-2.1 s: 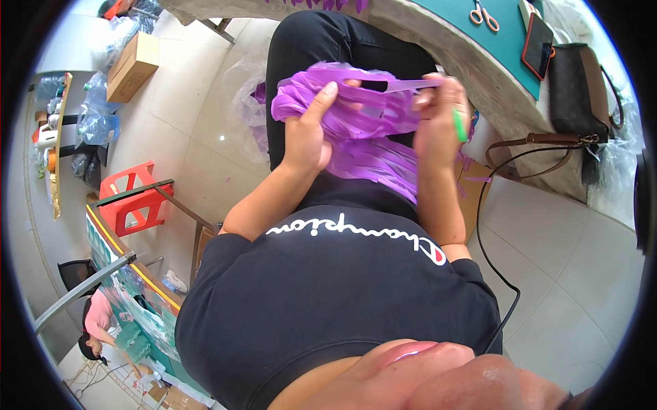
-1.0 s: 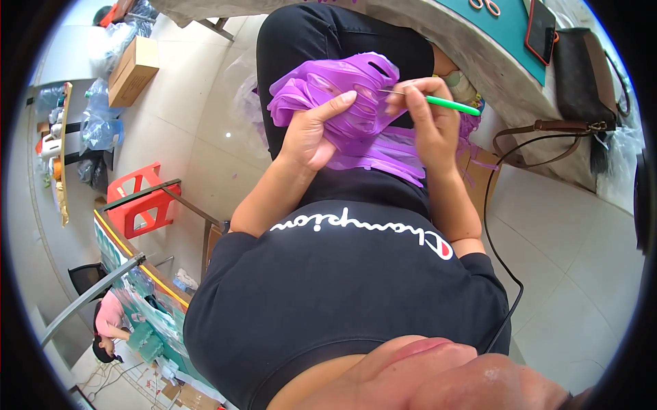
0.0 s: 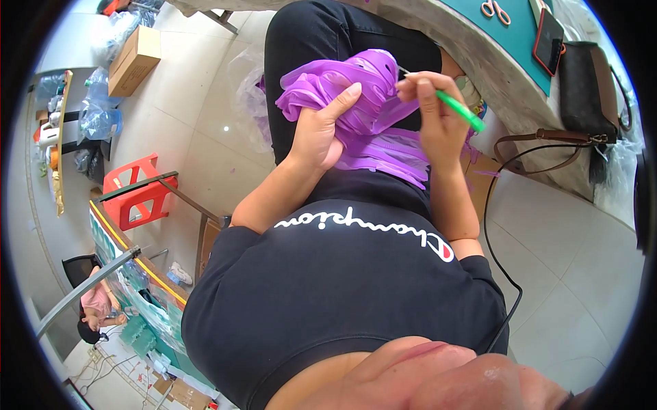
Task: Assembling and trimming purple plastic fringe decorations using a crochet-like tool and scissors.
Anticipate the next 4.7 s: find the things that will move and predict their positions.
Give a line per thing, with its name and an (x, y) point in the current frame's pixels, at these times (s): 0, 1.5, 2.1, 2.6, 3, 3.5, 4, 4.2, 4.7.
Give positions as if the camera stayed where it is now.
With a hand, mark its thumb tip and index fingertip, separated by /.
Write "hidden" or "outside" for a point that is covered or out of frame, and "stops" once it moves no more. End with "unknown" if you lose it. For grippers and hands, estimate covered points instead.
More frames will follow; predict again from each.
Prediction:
bundle of purple plastic strips: (349, 97) (345, 87) (344, 80) (335, 76) (326, 75) (318, 79) (321, 74) stops
green-handled hook tool: (450, 102) (439, 105) (428, 111) (406, 108) (498, 113) (556, 150) (409, 74) (408, 66) (405, 74)
left hand: (358, 90)/(359, 74) (339, 86)/(349, 66) (350, 91)/(354, 78) (345, 85)/(345, 61) (288, 64)/(287, 37) (262, 51)/(268, 43) (331, 68)/(333, 57) (336, 73)/(334, 59) (340, 76)/(335, 58)
right hand: (413, 85)/(408, 82) (409, 89)/(390, 85) (382, 93)/(375, 91) (380, 73)/(380, 71) (501, 78)/(492, 76) (557, 126)/(553, 124) (370, 62)/(365, 62) (371, 60)/(367, 61) (361, 68)/(363, 66)

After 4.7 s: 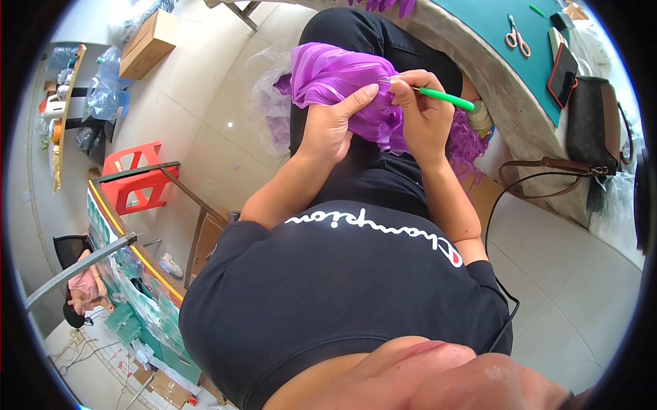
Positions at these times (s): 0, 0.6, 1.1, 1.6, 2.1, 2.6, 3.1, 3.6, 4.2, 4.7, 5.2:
bundle of purple plastic strips: (354, 82) (353, 80) (356, 92) (338, 84) (352, 78) (346, 78) (344, 79) (343, 77) (347, 79) (348, 85) (352, 90)
green-handled hook tool: (435, 95) (419, 118) (450, 123) (569, 204) (458, 133) (432, 92) (430, 90) (416, 107) (421, 118) (505, 140) (456, 123)
left hand: (374, 88)/(370, 69) (372, 85)/(371, 69) (344, 71)/(342, 58) (288, 54)/(286, 46) (358, 80)/(357, 61) (366, 89)/(361, 66) (366, 89)/(360, 63) (365, 89)/(358, 66) (376, 92)/(369, 68) (342, 74)/(328, 49) (341, 71)/(322, 42)
right hand: (395, 83)/(397, 81) (395, 82)/(401, 80) (440, 80)/(450, 87) (575, 188)/(573, 196) (443, 104)/(430, 92) (392, 82)/(384, 77) (389, 83)/(383, 79) (385, 81)/(386, 75) (389, 78)/(415, 101) (491, 100)/(497, 120) (458, 95)/(419, 80)

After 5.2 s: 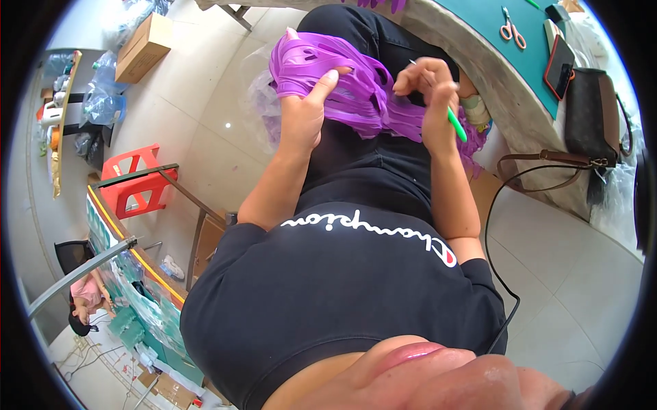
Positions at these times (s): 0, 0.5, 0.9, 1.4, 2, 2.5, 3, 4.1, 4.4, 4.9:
bundle of purple plastic strips: (344, 87) (322, 78) (319, 76) (321, 74) (327, 76) (326, 74) (335, 77) (349, 83) stops
green-handled hook tool: (451, 117) (394, 86) (392, 92) (384, 101) (406, 84) (389, 92) (405, 81) (453, 135) (386, 123) (517, 154)
left hand: (332, 69)/(312, 41) (336, 74)/(284, 35) (329, 77)/(286, 37) (326, 74)/(297, 38) (329, 76)/(302, 39) (345, 82)/(321, 51) (339, 86)/(315, 41) (321, 65)/(296, 30) (313, 67)/(301, 28) (305, 59)/(291, 29)
right hand: (452, 89)/(412, 75) (361, 72)/(355, 65) (358, 82)/(354, 81) (346, 88)/(350, 84) (363, 77)/(358, 79) (349, 77)/(372, 81) (370, 56)/(394, 65) (426, 102)/(444, 112) (363, 97)/(383, 103) (507, 117)/(511, 134)

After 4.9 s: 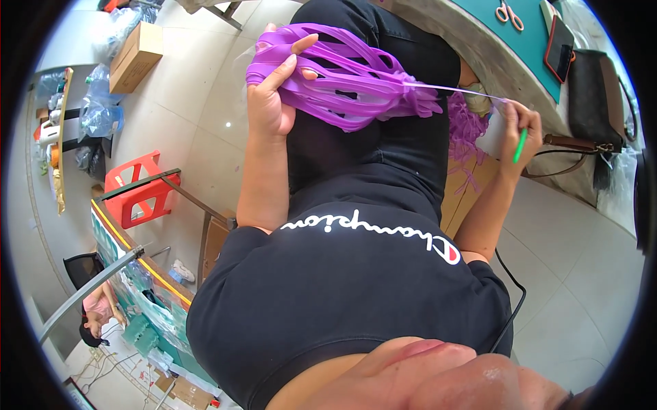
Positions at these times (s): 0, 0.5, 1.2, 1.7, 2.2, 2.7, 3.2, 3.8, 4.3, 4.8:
bundle of purple plastic strips: (339, 78) (338, 78) (352, 59) (338, 60) (337, 55) (339, 57) (346, 57) (350, 62) (336, 54) (335, 53)
green-handled hook tool: (520, 141) (506, 134) (478, 67) (403, 63) (390, 57) (396, 79) (563, 159) (479, 88) (403, 70) (399, 89)
left hand: (291, 57)/(275, 28) (283, 51)/(282, 31) (321, 66)/(296, 31) (320, 65)/(313, 48) (323, 69)/(302, 41) (332, 69)/(308, 43) (306, 59)/(285, 38) (326, 77)/(315, 47) (347, 80)/(332, 53) (345, 78)/(329, 52)
right hand: (509, 104)/(513, 121) (494, 118)/(505, 128) (459, 32)/(450, 37) (367, 61)/(357, 59) (358, 55)/(353, 54) (363, 59)/(369, 56) (558, 143)/(555, 145) (458, 79)/(452, 78) (367, 69)/(366, 66) (367, 69)/(372, 68)

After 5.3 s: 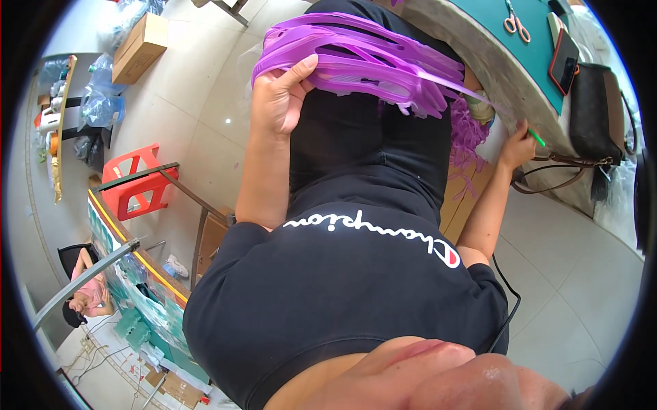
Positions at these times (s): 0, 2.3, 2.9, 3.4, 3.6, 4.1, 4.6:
bundle of purple plastic strips: (357, 61) (359, 59) (351, 66) (370, 67) (363, 107) (369, 92) (369, 100)
green-handled hook tool: (535, 135) (517, 149) (471, 126) (514, 143) (531, 211) (461, 85) (457, 104)
left hand: (315, 58)/(311, 41) (304, 73)/(297, 47) (249, 44)/(261, 37) (222, 51)/(267, 34) (246, 58)/(288, 46) (339, 91)/(346, 59) (337, 73)/(357, 58)
right hand: (522, 119)/(521, 126) (511, 136)/(511, 140) (461, 104)/(466, 108) (494, 102)/(506, 121) (499, 206)/(521, 201) (418, 66)/(443, 68) (396, 79)/(439, 81)

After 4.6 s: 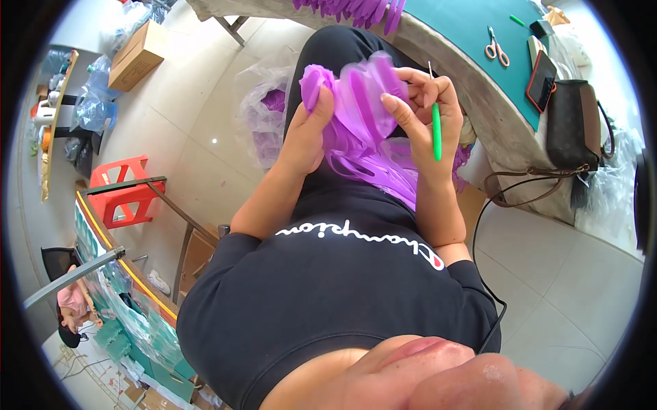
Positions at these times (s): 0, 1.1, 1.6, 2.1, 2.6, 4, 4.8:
bundle of purple plastic strips: (359, 118) (356, 131) (371, 136) (363, 136) (356, 132) (348, 134) (393, 139)
green-handled hook tool: (436, 121) (433, 124) (507, 150) (464, 84) (407, 157) hidden (551, 95)
left hand: (333, 93)/(350, 81) (361, 109)/(356, 96) (354, 111)/(347, 100) (352, 100)/(351, 95) (356, 105)/(356, 102) (243, 71)/(252, 65) (384, 132)/(367, 114)
right hand: (384, 100)/(421, 101) (400, 114)/(392, 108) (489, 92)/(491, 87) (428, 72)/(421, 69) (375, 130)/(380, 121) (609, 229)/(605, 232) (536, 36)/(533, 53)

